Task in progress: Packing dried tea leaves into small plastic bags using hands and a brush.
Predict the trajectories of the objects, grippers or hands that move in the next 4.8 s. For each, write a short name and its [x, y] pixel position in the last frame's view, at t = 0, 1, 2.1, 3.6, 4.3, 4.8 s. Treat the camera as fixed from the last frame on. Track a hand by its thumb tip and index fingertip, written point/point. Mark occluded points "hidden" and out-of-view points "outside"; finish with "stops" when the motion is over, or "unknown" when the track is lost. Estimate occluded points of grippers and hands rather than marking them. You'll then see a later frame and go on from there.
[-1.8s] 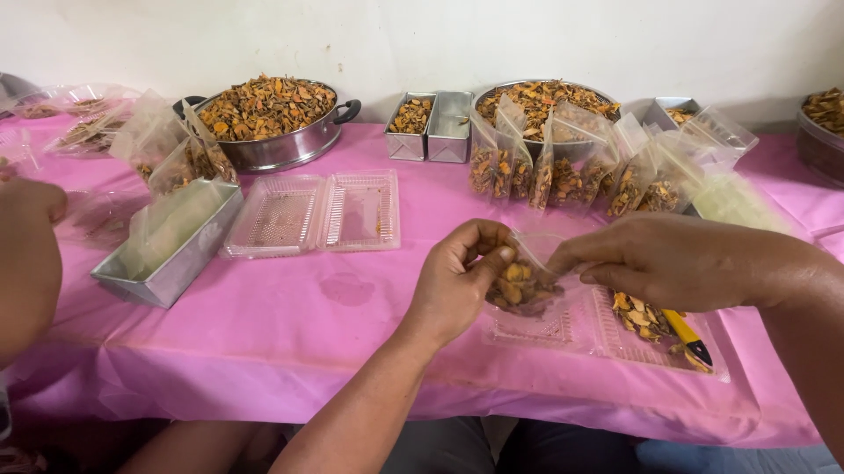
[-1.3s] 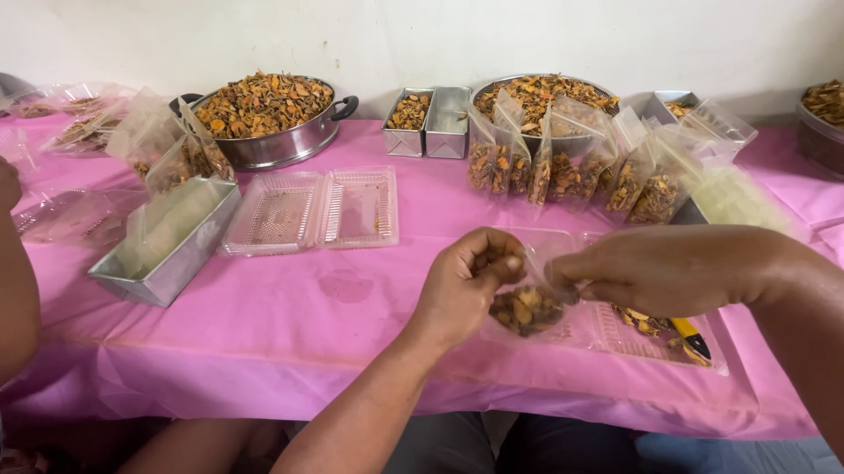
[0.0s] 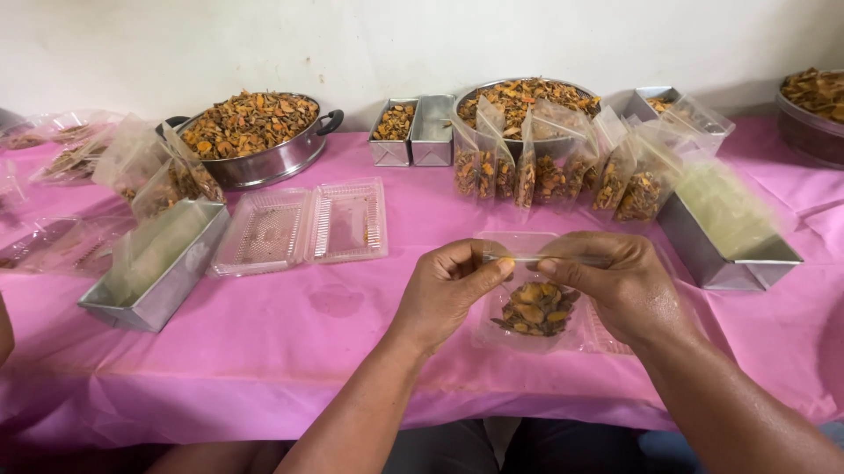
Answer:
small zip bag of dried tea: [533, 298] [533, 299] [550, 312] [503, 235] [507, 249] [476, 286]
left hand: [516, 266]/[512, 253] [523, 277]/[519, 269] [532, 278]/[529, 266] [447, 232]/[457, 213] [444, 263]/[460, 249] [507, 334]/[502, 298]
right hand: [540, 268]/[541, 259] [552, 279]/[540, 271] [552, 278]/[549, 272] [571, 298]/[569, 294] [560, 284]/[561, 282] [532, 307]/[526, 307]

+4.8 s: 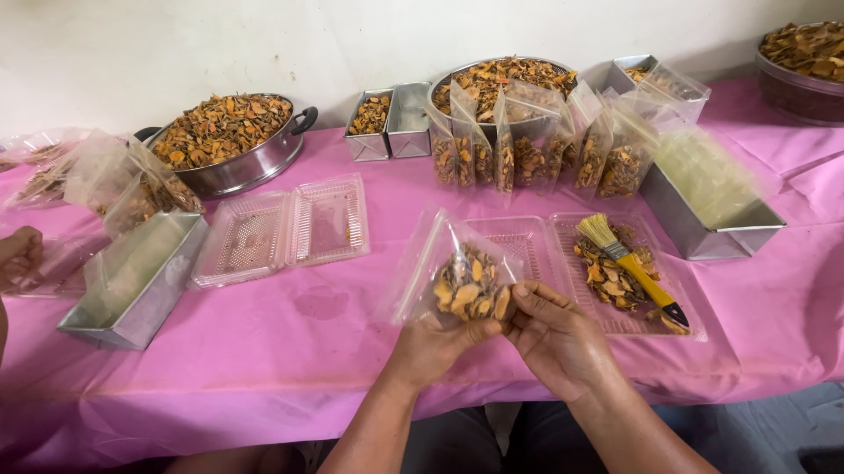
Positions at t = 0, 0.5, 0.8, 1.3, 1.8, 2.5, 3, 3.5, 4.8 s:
small zip bag of dried tea: [460, 278] [469, 331] [453, 320] [448, 322] [460, 326] [459, 332] [420, 169] [430, 150] [419, 163]
clear clamshell tray with dried tea: [559, 273] [559, 273] [559, 273] [559, 273] [559, 273] [559, 273] [559, 273] [559, 273] [466, 310]
left hand: [494, 325]/[488, 288] [492, 396]/[442, 255] [489, 385]/[444, 252] [483, 389]/[446, 256] [490, 392]/[486, 285] [497, 385]/[449, 250] [462, 207]/[429, 175] [456, 190]/[392, 141] [444, 389]/[447, 343]
right hand: [519, 294]/[513, 294] [496, 315]/[490, 315] [500, 312]/[500, 315] [500, 314]/[496, 313] [504, 314]/[498, 313] [505, 319]/[493, 313] [561, 323]/[544, 307] [584, 347]/[561, 334] [449, 368]/[435, 358]

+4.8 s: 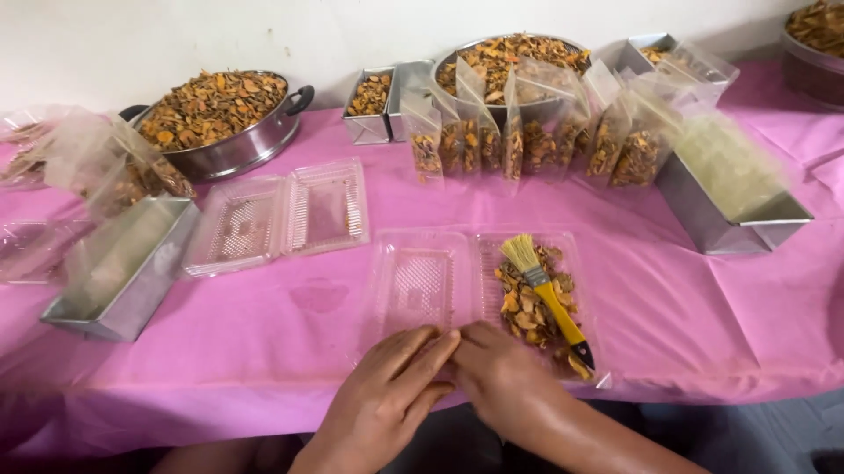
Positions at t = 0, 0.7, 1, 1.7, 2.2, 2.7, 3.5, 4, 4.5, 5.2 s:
clear clamshell tray with dried tea: [476, 303] [482, 298] [489, 297] [501, 299] stops
yellow-handled brush: [549, 298] [556, 295] [559, 292] [578, 270] [609, 266] [621, 268] [620, 261] [599, 282] [624, 281] [602, 303]
left hand: [451, 385]/[456, 337] [484, 373]/[494, 353] [479, 373]/[501, 356] [486, 364]/[506, 359] [491, 368]/[507, 360] [490, 365]/[506, 363] [495, 367]/[507, 359] [498, 363]/[504, 363] [509, 373]/[513, 330] [510, 373]/[512, 320]
right hand: [456, 362]/[441, 351] [602, 340]/[556, 333] [578, 326]/[559, 320] [609, 275]/[600, 263] [636, 266]/[625, 255] [656, 262]/[641, 255] [656, 249]/[642, 247] [629, 283]/[612, 272] [653, 286]/[637, 272] [639, 299]/[614, 287]

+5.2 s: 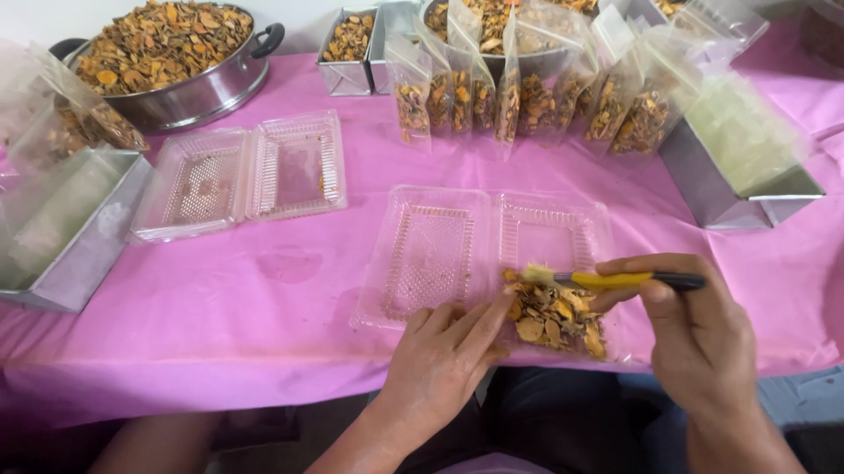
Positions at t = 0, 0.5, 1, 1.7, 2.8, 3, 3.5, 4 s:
yellow-handled brush: [612, 279] [692, 323] [738, 325] [732, 319] [727, 299] [758, 293] [677, 248] [695, 241]
small dried tea piece: hidden hidden hidden hidden [566, 259] [544, 216] [528, 206] [513, 197]
left hand: [500, 348]/[506, 294] [509, 351]/[511, 315] [511, 297]/[539, 272] [485, 277]/[502, 295] [558, 257]/[566, 225] [533, 211]/[553, 192] [539, 236]/[529, 239] [547, 290]/[551, 297]
right hand: [653, 276]/[623, 260] [758, 335]/[725, 306] [814, 364]/[775, 317] [808, 343]/[771, 307] [807, 322]/[775, 294] outside/[807, 292] [713, 255]/[702, 247] [736, 253]/[726, 240]

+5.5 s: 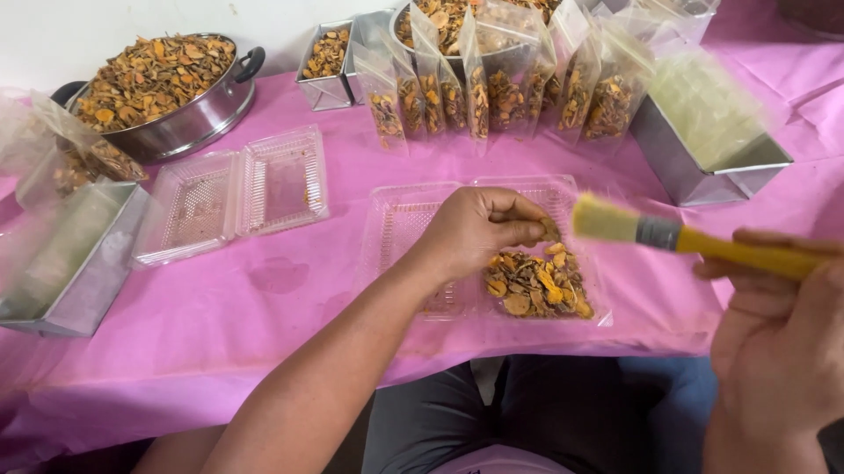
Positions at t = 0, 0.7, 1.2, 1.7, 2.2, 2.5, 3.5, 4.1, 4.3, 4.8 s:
yellow-handled brush: [725, 249] [727, 248] [746, 259] [732, 260] [647, 271] [670, 243] [682, 228] [585, 190] [565, 183] [585, 144]
small dried tea piece: [549, 229] [525, 203] [519, 205] stops
small dried tea piece: hidden hidden hidden hidden [520, 234] [522, 235] [512, 192] hidden hidden hidden
left hand: [543, 234]/[551, 222] [524, 200]/[529, 203] [533, 238]/[535, 235] [524, 254]/[533, 246] [518, 245]/[531, 210] [518, 243]/[524, 210] [508, 186]/[515, 192] [474, 180]/[475, 190] [483, 184]/[478, 207] [464, 262]/[469, 268]
right hand: [816, 263]/[764, 255] [834, 244]/[756, 242] outside/[778, 254] [834, 262]/[774, 252] [724, 279]/[706, 267] [752, 252]/[746, 243] [755, 218]/[739, 220] [626, 177]/[620, 182] [604, 174]/[595, 172] [617, 132]/[610, 130]

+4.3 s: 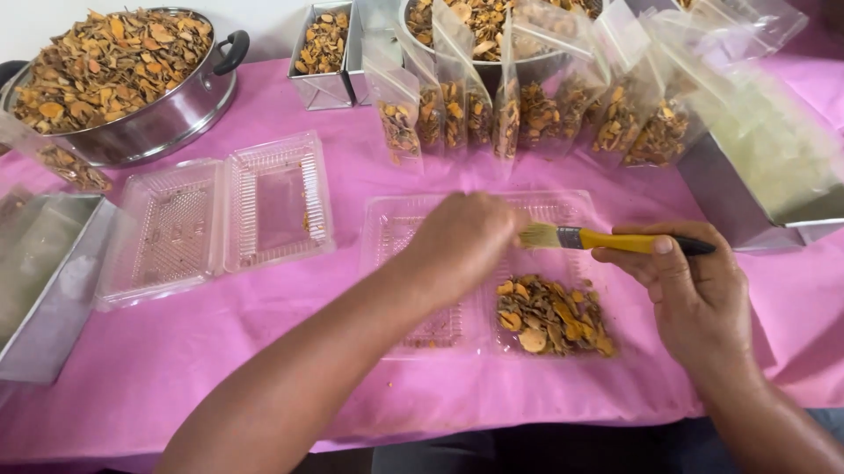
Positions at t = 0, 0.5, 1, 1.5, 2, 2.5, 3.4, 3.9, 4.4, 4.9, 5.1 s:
yellow-handled brush: [615, 242] [650, 209] [574, 196] [578, 157] [592, 185] [604, 165] [610, 169] [616, 150] [616, 161] stops
small dried tea piece: hidden hidden hidden [481, 225] [471, 192] [496, 196] [482, 220] [497, 192] [496, 214] stops
left hand: [515, 232]/[507, 258] [489, 320]/[497, 329] [462, 264]/[518, 248] [477, 239]/[497, 213] [476, 211]/[470, 150] [493, 206]/[495, 148] [479, 233]/[482, 227] [489, 196]/[500, 193] [497, 335]/[516, 320] [507, 334]/[512, 340] [481, 304]/[503, 296]
right hand: [666, 241]/[651, 233] [699, 205]/[679, 193] [605, 181]/[599, 177] [608, 124]/[602, 133] [649, 156]/[628, 157] [632, 135]/[622, 145] [657, 148]/[641, 143] [644, 122]/[638, 130] [643, 132]/[639, 138] [638, 135]/[632, 146] [643, 136]/[633, 144]

